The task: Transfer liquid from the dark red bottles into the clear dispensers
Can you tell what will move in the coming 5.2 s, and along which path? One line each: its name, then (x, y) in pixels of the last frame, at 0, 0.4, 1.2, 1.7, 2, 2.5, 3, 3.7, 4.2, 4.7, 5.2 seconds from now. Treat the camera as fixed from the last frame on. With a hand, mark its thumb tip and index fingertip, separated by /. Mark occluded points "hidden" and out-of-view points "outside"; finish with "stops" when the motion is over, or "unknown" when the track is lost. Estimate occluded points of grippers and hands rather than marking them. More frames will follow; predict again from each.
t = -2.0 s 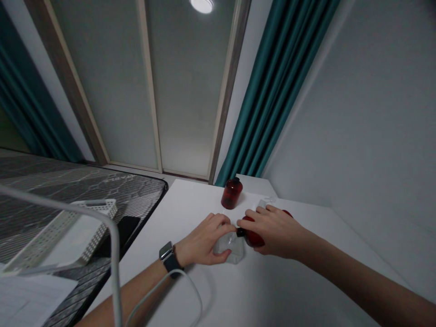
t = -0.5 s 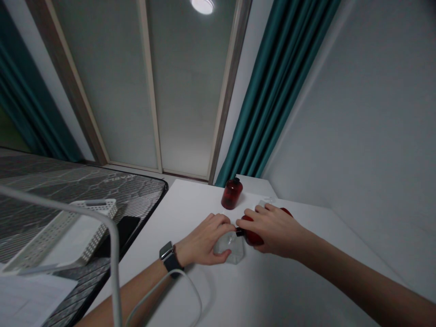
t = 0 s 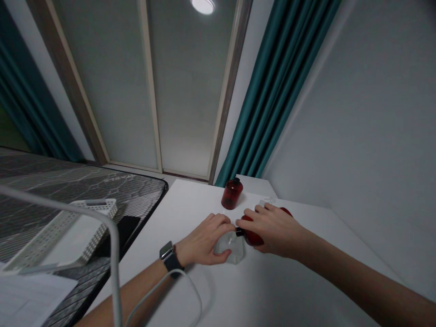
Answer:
dark red bottle: (262, 229) (262, 228) (262, 227) (263, 226) (263, 225) (263, 225) (261, 227) (255, 234) (261, 228) (240, 211) (234, 211)
left hand: (226, 252)/(236, 233) (227, 251)/(237, 234) (227, 252)/(236, 233) (227, 252)/(236, 234) (227, 252)/(236, 234) (228, 252)/(236, 234) (227, 251)/(235, 233) (228, 251)/(234, 228) (228, 262)/(227, 233) (222, 254)/(221, 230) (221, 253)/(223, 232)
right hand: (254, 241)/(244, 228) (254, 241)/(244, 228) (254, 241)/(242, 227) (254, 241)/(242, 227) (255, 240)/(242, 226) (255, 238)/(242, 226) (253, 240)/(242, 226) (252, 244)/(242, 222) (254, 237)/(257, 207) (237, 211)/(244, 191) (231, 213)/(240, 191)

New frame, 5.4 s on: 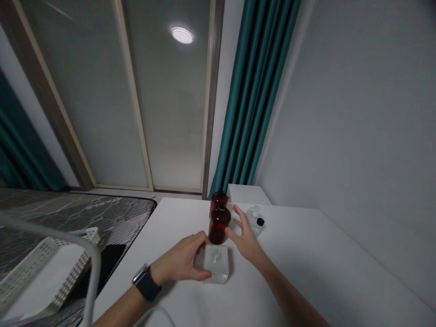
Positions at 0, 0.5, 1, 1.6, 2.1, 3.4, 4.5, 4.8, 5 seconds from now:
white dispenser pump with tube: hidden hidden (255, 242) (255, 243) (249, 244) (229, 232) (226, 244) stops
left hand: (206, 275)/(207, 252) (208, 274)/(207, 252) (214, 269)/(214, 250) (213, 268)/(214, 250) (215, 270)/(214, 251) stops
right hand: (227, 228)/(233, 207) (247, 236)/(238, 234) (260, 241)/(254, 239) (255, 248)/(254, 242) (248, 245)/(248, 242) (232, 236)/(231, 221) (228, 248)/(224, 236) stops

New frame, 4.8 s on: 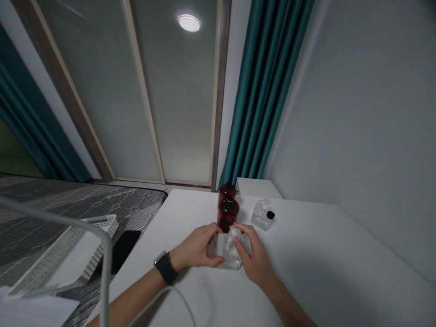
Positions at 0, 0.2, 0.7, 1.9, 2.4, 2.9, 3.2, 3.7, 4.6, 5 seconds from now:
right hand: (236, 238)/(233, 225) (237, 238)/(233, 225) (236, 240)/(230, 227) (233, 245)/(228, 226) (233, 249)/(232, 220) (233, 252)/(234, 218) (233, 253)/(234, 217) stops

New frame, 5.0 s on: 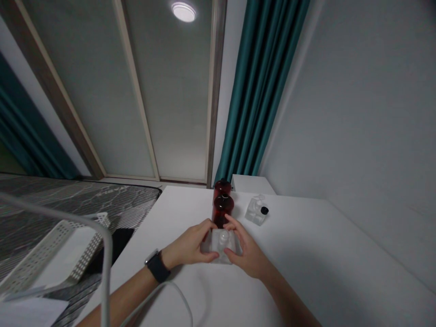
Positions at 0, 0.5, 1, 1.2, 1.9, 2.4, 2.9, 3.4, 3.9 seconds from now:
right hand: (226, 251)/(225, 217) (223, 242)/(224, 216) (224, 241)/(224, 217) (225, 241)/(224, 216) (220, 239)/(216, 229) (224, 239)/(215, 233) (233, 238)/(226, 225) (225, 255)/(224, 225) (261, 215)/(262, 209)

